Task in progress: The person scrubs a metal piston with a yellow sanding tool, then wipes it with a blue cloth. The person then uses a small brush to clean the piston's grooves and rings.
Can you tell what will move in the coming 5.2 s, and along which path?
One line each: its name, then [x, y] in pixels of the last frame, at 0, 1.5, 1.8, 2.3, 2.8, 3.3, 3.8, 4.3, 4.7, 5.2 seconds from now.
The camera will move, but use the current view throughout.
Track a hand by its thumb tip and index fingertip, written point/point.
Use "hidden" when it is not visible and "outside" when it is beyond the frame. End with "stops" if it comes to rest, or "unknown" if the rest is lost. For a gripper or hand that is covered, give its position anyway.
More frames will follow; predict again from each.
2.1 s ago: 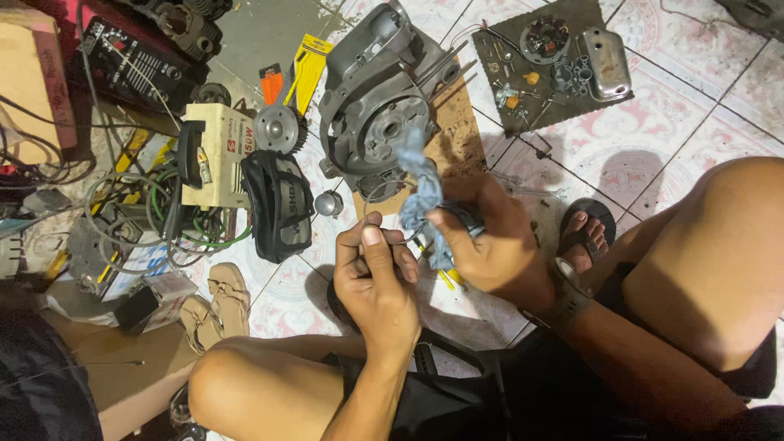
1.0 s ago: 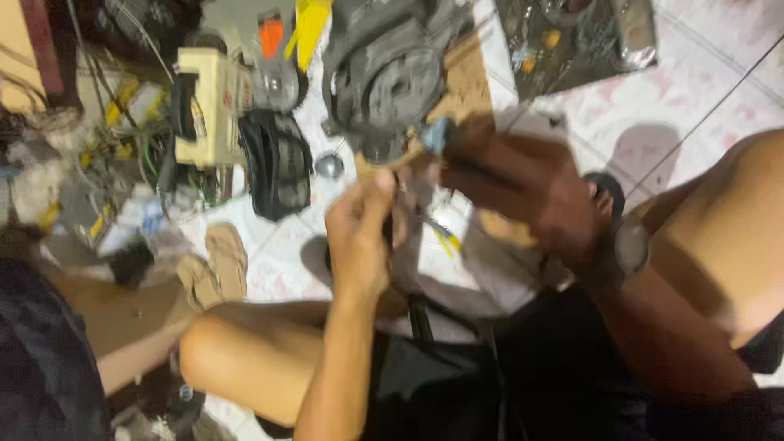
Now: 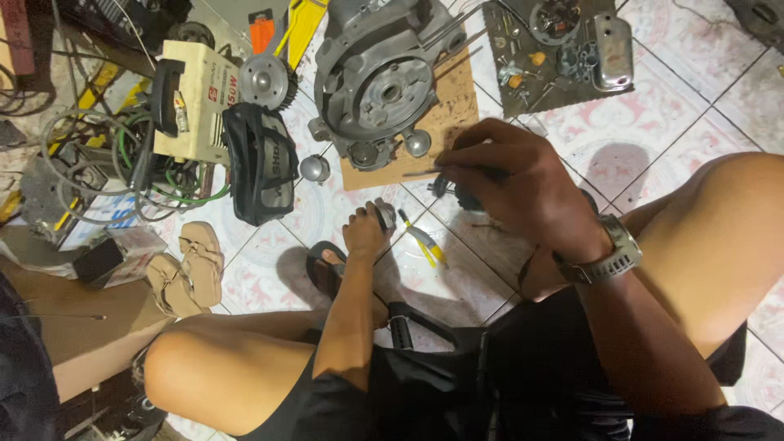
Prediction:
grey metal piston: [383, 216] [364, 170] [364, 173] [374, 167] [365, 174] [359, 177] [360, 178] [360, 167] [358, 166] [358, 177]
blue cloth: [459, 191] [467, 121] [456, 120] [432, 113] [409, 107] [409, 92] [411, 93] [408, 93] [404, 94] [399, 103]
thin metal piston ring: [420, 173] hidden hidden [382, 123] [365, 149] [361, 145] [364, 147] [365, 149] [364, 150] [361, 160]
left hand: [391, 229]/[369, 205] [338, 186]/[402, 140] [334, 180]/[400, 150] [332, 169]/[405, 149] [332, 168]/[387, 140] [330, 174]/[375, 148] [332, 171]/[378, 140] [331, 169]/[374, 133] [336, 173]/[365, 138] [308, 175]/[360, 149]
right hand: [447, 173]/[438, 160] [444, 80]/[435, 66] [417, 94]/[411, 73] [399, 124]/[398, 103] [445, 158]/[381, 134] [419, 153]/[387, 141] [409, 164]/[393, 143] [409, 158]/[388, 151] [414, 158]/[393, 159] [403, 168]/[386, 164]

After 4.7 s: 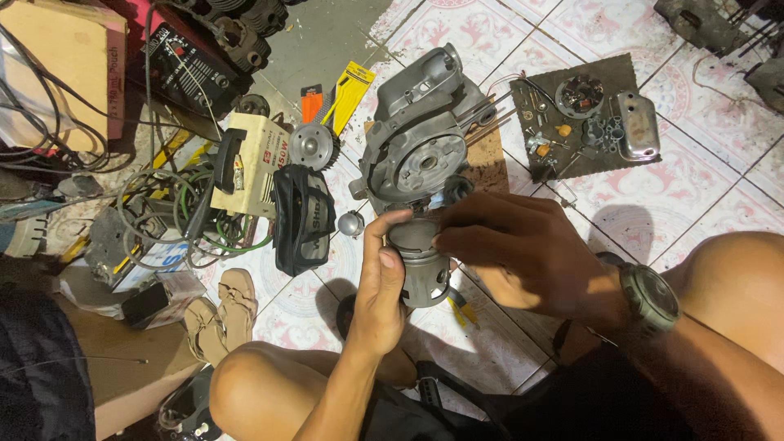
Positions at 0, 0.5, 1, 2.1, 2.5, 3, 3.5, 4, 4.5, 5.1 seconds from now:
grey metal piston: [421, 263] [417, 267] [418, 269] [417, 263] [417, 254] [412, 257] [407, 270] [410, 265] [418, 255] [426, 256]
blue cloth: [453, 194] [448, 200] [448, 204] [488, 285] [481, 286] [471, 290] [469, 293] [466, 293] [482, 257] [495, 248]
thin metal piston ring: [414, 234] [409, 240] [410, 242] [414, 259] [416, 250] [411, 254] [407, 267] [409, 261] [415, 243] [418, 230]
left hand: [388, 252]/[410, 216] [361, 250]/[405, 224] [363, 252]/[401, 228] [405, 293]/[396, 239] [402, 284]/[399, 217] [383, 274]/[395, 223] [375, 282]/[391, 237] [380, 279]/[389, 236] [393, 280]/[401, 210] [393, 259]/[403, 201]
right hand: [461, 247]/[442, 246] [449, 253]/[436, 251] [443, 261]/[438, 253] [442, 245]/[439, 241] [442, 236]/[452, 239] [442, 248]/[454, 237] [438, 254]/[446, 244] [442, 251]/[433, 228] [450, 240]/[441, 216] [460, 241]/[446, 224]

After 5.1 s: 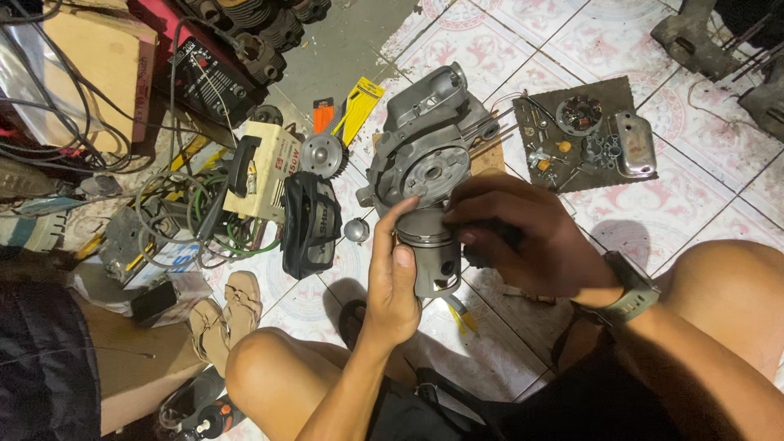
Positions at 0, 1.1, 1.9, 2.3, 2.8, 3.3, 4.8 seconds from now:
left hand: [401, 251]/[410, 202] [394, 257]/[411, 219] [395, 258]/[405, 231] [399, 261]/[403, 243] [403, 258]/[406, 240] [413, 254]/[410, 238] [410, 254]/[428, 220]
right hand: [462, 236]/[449, 221] [469, 242]/[459, 236] [463, 256]/[451, 245] [461, 260]/[454, 247] [461, 254]/[452, 244] [450, 253]/[443, 239] [466, 269]/[449, 266]

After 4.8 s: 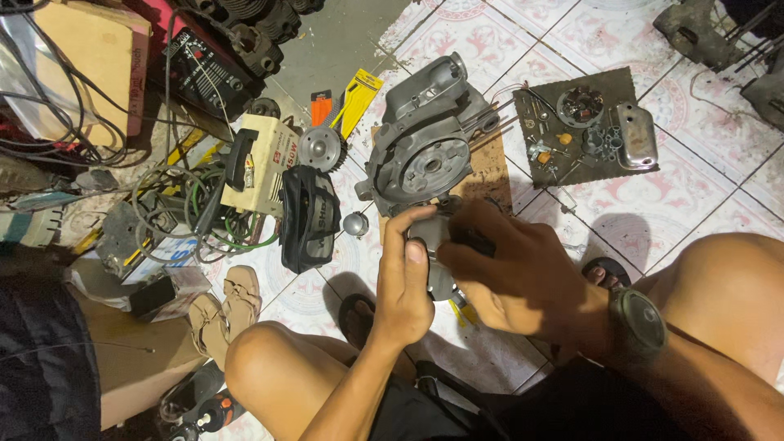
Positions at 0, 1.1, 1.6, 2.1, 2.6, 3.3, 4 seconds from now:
grey metal piston: [431, 255] [429, 267] [420, 271] [422, 269] [424, 259] [428, 250] [425, 265]
blue cloth: hidden [458, 203] [448, 208] [451, 207] [467, 203] [474, 200] [485, 253]
left hand: [411, 245]/[429, 211] [398, 238]/[432, 221] [390, 240]/[427, 224] [390, 235]/[430, 222] [403, 240]/[415, 218] [399, 247]/[408, 212] [379, 235]/[417, 211]
right hand: [467, 261]/[450, 257] [456, 262]/[462, 261] [452, 261]/[478, 276] [455, 257]/[485, 270] [437, 266]/[444, 271] [457, 252]/[466, 266] [447, 272]/[446, 232]

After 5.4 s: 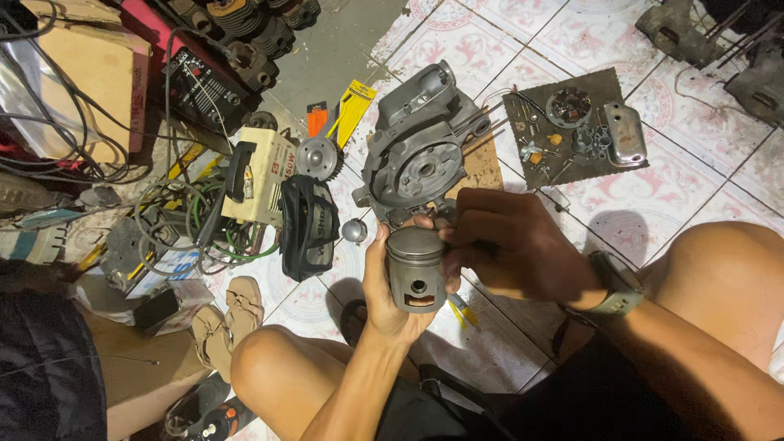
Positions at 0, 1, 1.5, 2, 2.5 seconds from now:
left hand: [382, 226]/[429, 229] [387, 231]/[438, 230] [388, 228]/[417, 211] [378, 247]/[415, 216] [392, 263]/[417, 226]
right hand: [441, 253]/[454, 256] [427, 279]/[442, 275] [442, 260]/[460, 243] [425, 257]/[434, 274] [438, 270]/[422, 263]

